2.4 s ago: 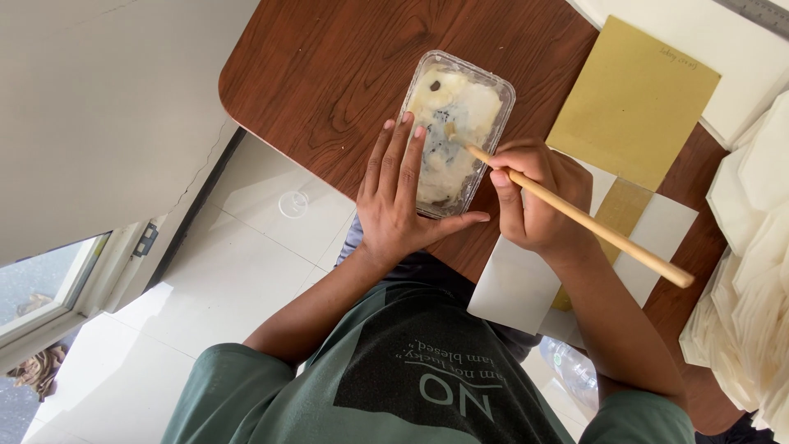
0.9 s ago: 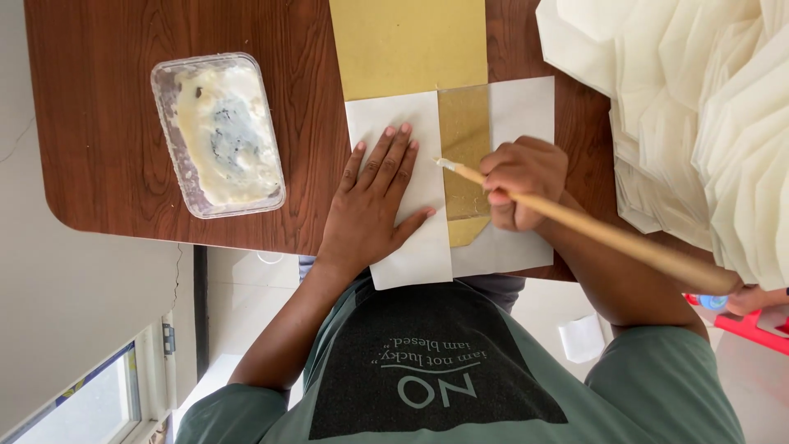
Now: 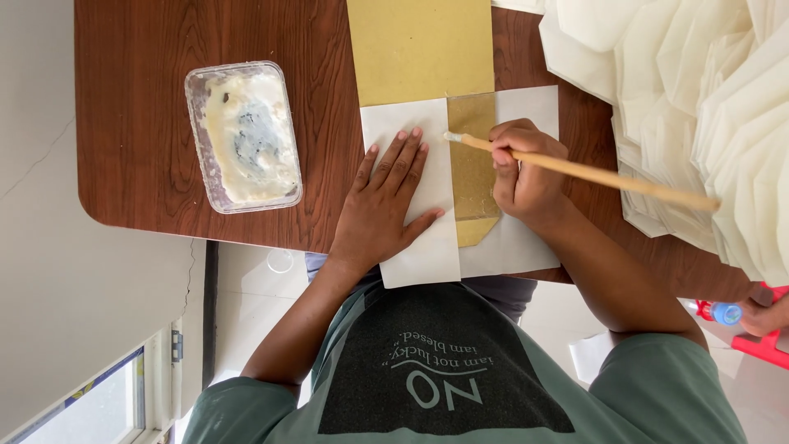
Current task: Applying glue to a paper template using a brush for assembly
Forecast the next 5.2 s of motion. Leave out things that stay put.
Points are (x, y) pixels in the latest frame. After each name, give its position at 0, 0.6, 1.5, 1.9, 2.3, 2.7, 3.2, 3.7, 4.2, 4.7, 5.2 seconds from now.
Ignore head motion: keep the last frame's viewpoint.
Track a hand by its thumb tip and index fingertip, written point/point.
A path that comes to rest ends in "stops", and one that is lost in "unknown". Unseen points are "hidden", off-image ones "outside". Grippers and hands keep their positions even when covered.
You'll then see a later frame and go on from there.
long wooden glue brush: (577, 170) (578, 100) (587, 117) (562, 185) (552, 202) (582, 133) (530, 213) (579, 131) (536, 211) (620, 160) (561, 173)
left hand: (445, 211)/(428, 146) (446, 213)/(427, 145) (451, 227)/(421, 144) stops
right hand: (501, 152)/(492, 144) (509, 142)/(496, 150) (513, 165)/(495, 167) (494, 158)/(488, 147) (486, 193)/(477, 187) (504, 141)/(494, 139) (479, 183)/(472, 175) (498, 149)/(488, 151) (481, 175)/(477, 163) (538, 175)/(510, 172) (495, 144)/(490, 138)

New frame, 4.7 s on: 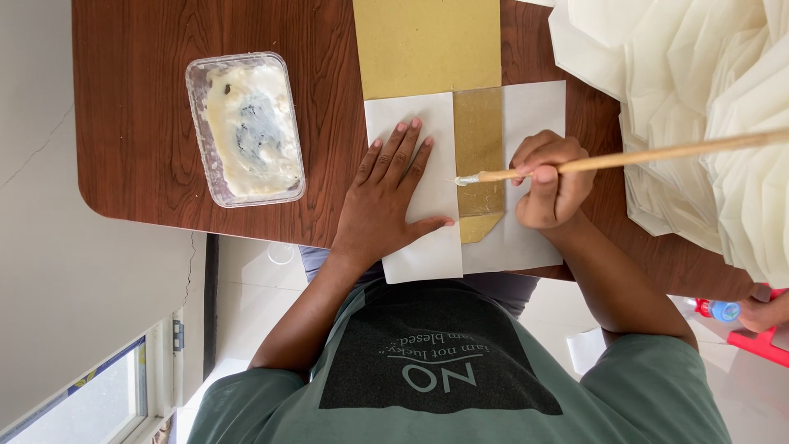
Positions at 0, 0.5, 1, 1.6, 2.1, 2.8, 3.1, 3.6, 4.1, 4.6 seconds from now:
long wooden glue brush: (626, 158) (566, 170) (598, 122) (613, 107) (604, 134) (513, 162) (362, 182) (308, 152) (309, 153) (305, 173)
left hand: (456, 222)/(430, 137) (456, 222)/(431, 138) (455, 225)/(430, 138) (457, 223)/(431, 139) (455, 219)/(429, 141) (306, 195)/(180, 155) (308, 193)/(173, 145) (311, 193)/(173, 149) stops
right hand: (542, 172)/(514, 168) (499, 140)/(494, 133) (508, 130)/(502, 132) (527, 122)/(521, 132) (539, 120)/(528, 113) (458, 146)/(460, 132) (292, 160)/(287, 151) (243, 171)/(238, 164) (240, 161)/(238, 158) (236, 167)/(247, 159)

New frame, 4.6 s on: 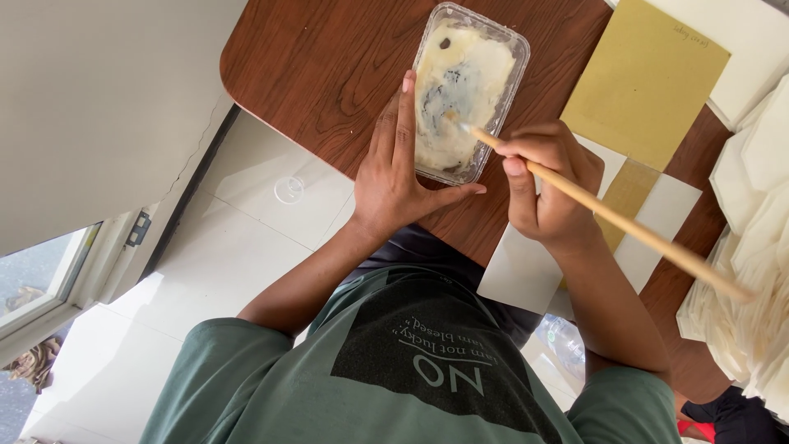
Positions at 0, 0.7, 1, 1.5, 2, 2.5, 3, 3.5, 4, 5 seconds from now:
long wooden glue brush: (595, 206) (645, 189) (718, 171) outside (754, 320) (701, 365) (712, 303) (687, 353) (729, 259) (683, 356)
left hand: (489, 189)/(405, 91) (490, 193)/(402, 94) (484, 190)/(404, 98) (539, 264)/(547, 231) (572, 268)/(583, 199) stops
right hand: (509, 158)/(502, 150) (538, 157)/(532, 156) (696, 163)/(666, 165) outside/(752, 274) (696, 292)/(661, 276) (643, 312)/(629, 293) (660, 271)/(636, 258) (640, 307)/(625, 292) (688, 253)/(660, 242) (645, 298)/(634, 281)

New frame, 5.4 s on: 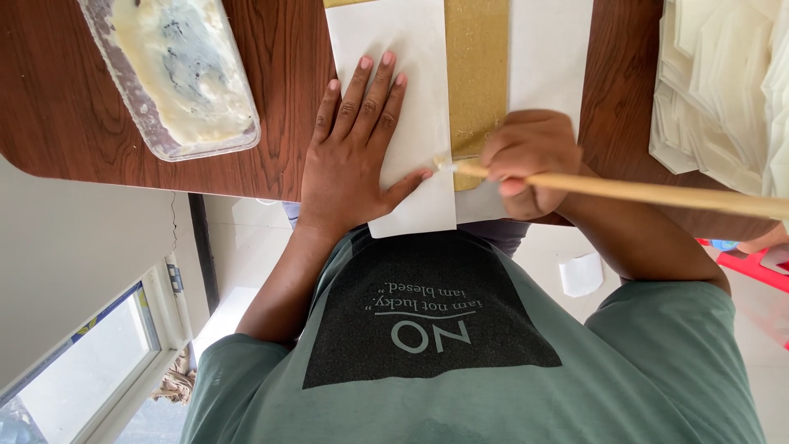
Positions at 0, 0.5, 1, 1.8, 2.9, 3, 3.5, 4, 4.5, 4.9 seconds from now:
long wooden glue brush: (614, 190) (616, 141) (588, 223) (606, 150) (590, 157) (584, 97) (624, 199) (614, 99) (565, 93) (583, 105)
right hand: (507, 187)/(494, 175) (496, 161)/(486, 160) (498, 163)/(497, 142) (490, 145)/(487, 144) (486, 155)/(483, 150) (490, 146)/(484, 145) (521, 145)/(506, 133) (524, 136)/(501, 137) (516, 135)/(497, 136) (484, 154)/(480, 152)

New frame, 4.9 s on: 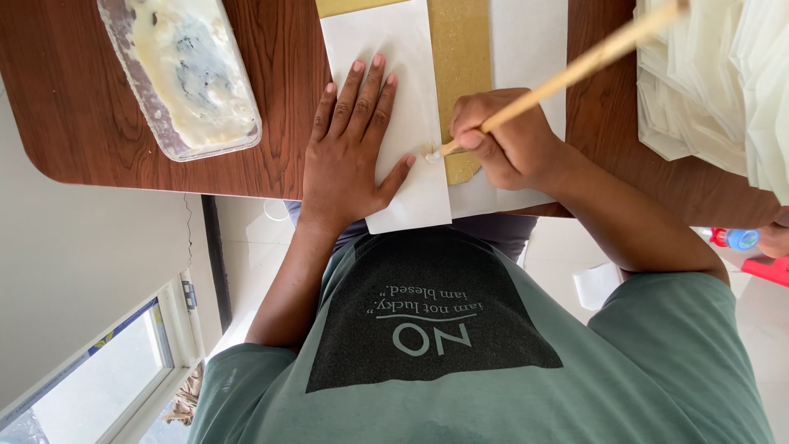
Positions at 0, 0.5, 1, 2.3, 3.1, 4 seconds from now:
long wooden glue brush: (555, 84) (583, 144) (595, 131) (564, 191) (489, 106) (380, 41)
left hand: (417, 152)/(394, 77) (417, 152)/(394, 77) (417, 152)/(394, 77) (426, 158)/(395, 76) (427, 158)/(394, 75) (261, 122)/(91, 60)
right hand: (465, 136)/(464, 139) (487, 115)/(481, 109) (489, 150)/(479, 151) (473, 182)/(473, 178) (464, 159)/(458, 167) (319, 58)/(337, 45)

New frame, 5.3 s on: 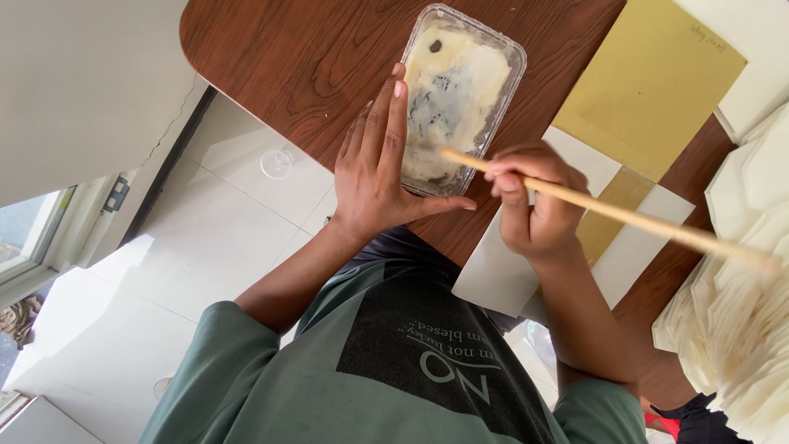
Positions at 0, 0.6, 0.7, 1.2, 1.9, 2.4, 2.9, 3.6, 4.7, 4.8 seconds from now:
long wooden glue brush: (604, 210) (619, 232) (582, 225) (690, 243) (644, 439) (652, 434) (691, 345) (617, 418) (616, 428) (627, 435)
left hand: (480, 208)/(398, 92) (482, 207)/(403, 92) (482, 210)/(407, 94) (466, 203)/(430, 90) (549, 281)/(571, 230) stops
right hand: (497, 172)/(493, 163) (526, 182)/(516, 170) (524, 177)/(516, 164) (704, 247)/(667, 234) (618, 392)/(603, 365) (611, 367)/(594, 345) (643, 324)/(617, 319) (596, 364)/(581, 338) (589, 358)/(577, 340) (591, 367)/(577, 349)

